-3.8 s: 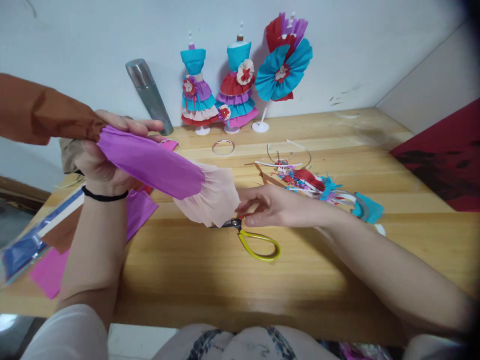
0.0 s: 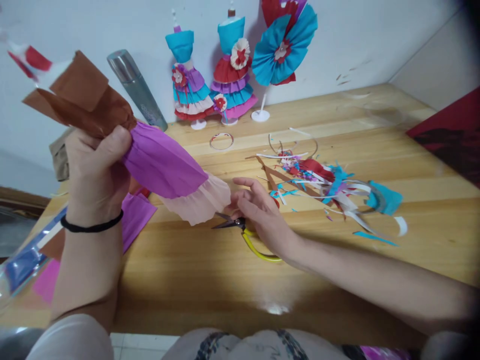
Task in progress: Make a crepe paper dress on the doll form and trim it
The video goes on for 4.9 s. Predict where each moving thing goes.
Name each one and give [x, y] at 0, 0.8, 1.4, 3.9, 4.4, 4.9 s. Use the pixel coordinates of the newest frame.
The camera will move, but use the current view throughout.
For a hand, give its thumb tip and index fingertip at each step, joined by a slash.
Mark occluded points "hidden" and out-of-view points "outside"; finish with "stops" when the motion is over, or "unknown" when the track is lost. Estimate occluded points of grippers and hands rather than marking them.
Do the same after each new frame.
doll form in brown, purple and pale pink crepe dress: [154, 158] [163, 161] [187, 179] [191, 177] [181, 163] [189, 163]
scissors with yellow and red handles: [251, 233] [251, 233] [251, 233] hidden [251, 236] [240, 238]
left hand: [139, 132]/[129, 121] [158, 140]/[142, 125] [184, 140]/[177, 150] [185, 152]/[189, 156] [167, 139]/[172, 145] [175, 140]/[182, 144]
right hand: [235, 196]/[234, 182] [234, 191]/[234, 181] [217, 220]/[209, 187] unknown

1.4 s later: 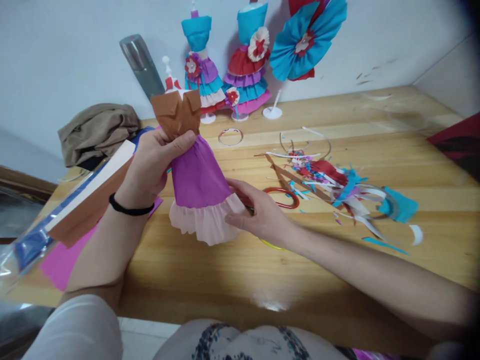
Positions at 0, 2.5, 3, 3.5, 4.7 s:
doll form in brown, purple and pale pink crepe dress: [197, 172] [198, 170] [190, 156] [200, 156] [196, 152]
scissors with yellow and red handles: [271, 218] hidden [257, 234] [251, 234] [257, 233]
left hand: [198, 130]/[190, 142] [194, 144]/[198, 149] [177, 131]/[182, 137] [185, 132]/[192, 136] [178, 129]/[187, 134]

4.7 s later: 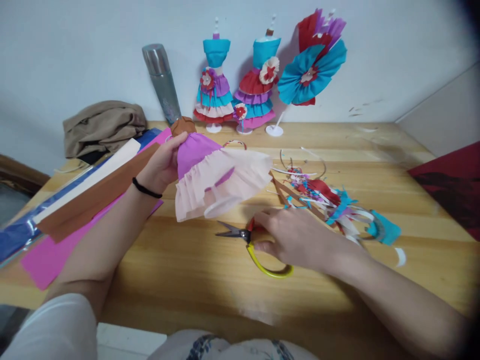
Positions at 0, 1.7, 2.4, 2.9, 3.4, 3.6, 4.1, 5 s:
doll form in brown, purple and pale pink crepe dress: [203, 158] [190, 156] [192, 143] [196, 82] [204, 102] [197, 97] [192, 107] [210, 122]
scissors with yellow and red handles: [254, 243] hidden [332, 244] [447, 180] [376, 145] [374, 136] hidden [334, 135]
left hand: [189, 134]/[197, 139] [180, 124]/[184, 128] [175, 108]/[181, 110] [138, 34]/[159, 27] [157, 55]/[170, 47] [152, 59]/[161, 48] [160, 76]/[176, 64] [182, 97]/[191, 87]

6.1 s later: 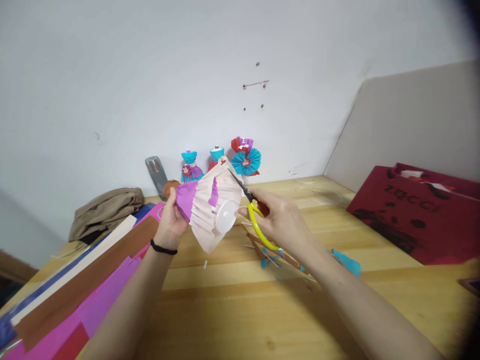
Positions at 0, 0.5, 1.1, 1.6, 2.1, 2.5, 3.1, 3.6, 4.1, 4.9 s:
doll form in brown, purple and pale pink crepe dress: [194, 200] [193, 202] [193, 203] [188, 201] [185, 199] [173, 196] [178, 209] [183, 213] stops
scissors with yellow and red handles: [253, 206] [254, 208] [256, 209] [261, 207] [254, 213] [260, 213] [251, 263] [252, 273] stops
left hand: [176, 187]/[187, 183] [174, 185]/[190, 183] [174, 183]/[196, 183] [169, 182]/[192, 181] [165, 181]/[179, 177] [154, 180]/[158, 174] [152, 188]/[172, 179] [154, 189]/[178, 183] [153, 196]/[184, 186] [163, 185]/[180, 190]
right hand: [237, 206]/[248, 207] [239, 205]/[251, 210] [240, 210]/[250, 207] [243, 210]/[246, 208] [241, 215]/[250, 214] [247, 222]/[253, 223] [256, 279]/[240, 299] [247, 300]/[239, 303] [249, 292]/[238, 300] [249, 300]/[245, 294]

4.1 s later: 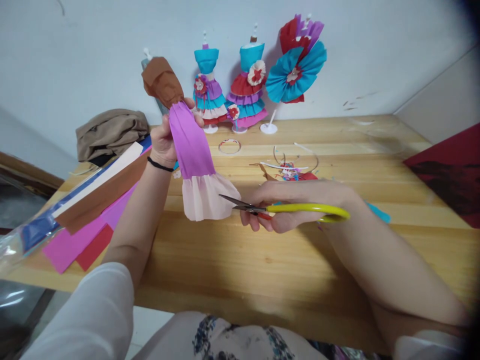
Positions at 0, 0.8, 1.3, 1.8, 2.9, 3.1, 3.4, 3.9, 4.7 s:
scissors with yellow and red handles: [271, 209] [271, 208] [269, 208] [267, 210] [279, 207] [277, 206] [280, 215] [270, 173] [292, 198]
left hand: [150, 116]/[191, 100] [160, 96]/[186, 107] [168, 105]/[193, 113] [172, 112]/[199, 112] [171, 112]/[197, 113] [172, 111]/[198, 113] [172, 111]/[198, 114] [173, 104]/[190, 99] [186, 108]/[191, 96]
right hand: [265, 225]/[249, 229] [263, 232]/[256, 225] [261, 233]/[261, 224] [258, 236]/[263, 226] [268, 233]/[272, 223] [268, 228]/[266, 225] [275, 241]/[272, 233] [241, 193]/[244, 178] [274, 218]/[277, 209]

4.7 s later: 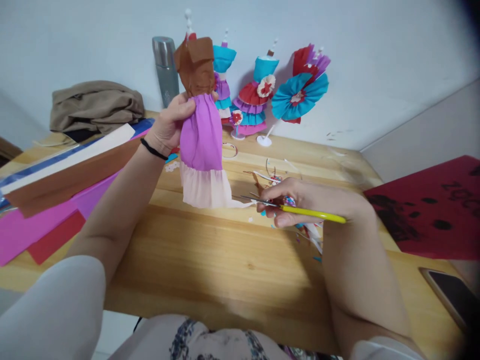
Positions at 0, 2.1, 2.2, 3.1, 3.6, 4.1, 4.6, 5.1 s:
doll form in brown, purple and pale pink crepe dress: [202, 131] [212, 145] [213, 145] [214, 148] [215, 149] [214, 150] stops
scissors with yellow and red handles: [287, 209] hidden hidden [262, 215] stops
left hand: [198, 98]/[207, 88] [217, 116]/[223, 116] [218, 116]/[224, 115] [222, 121]/[230, 122] [222, 124]/[232, 128] [222, 126]/[237, 128] [224, 124]/[236, 127] [228, 126]/[232, 134]

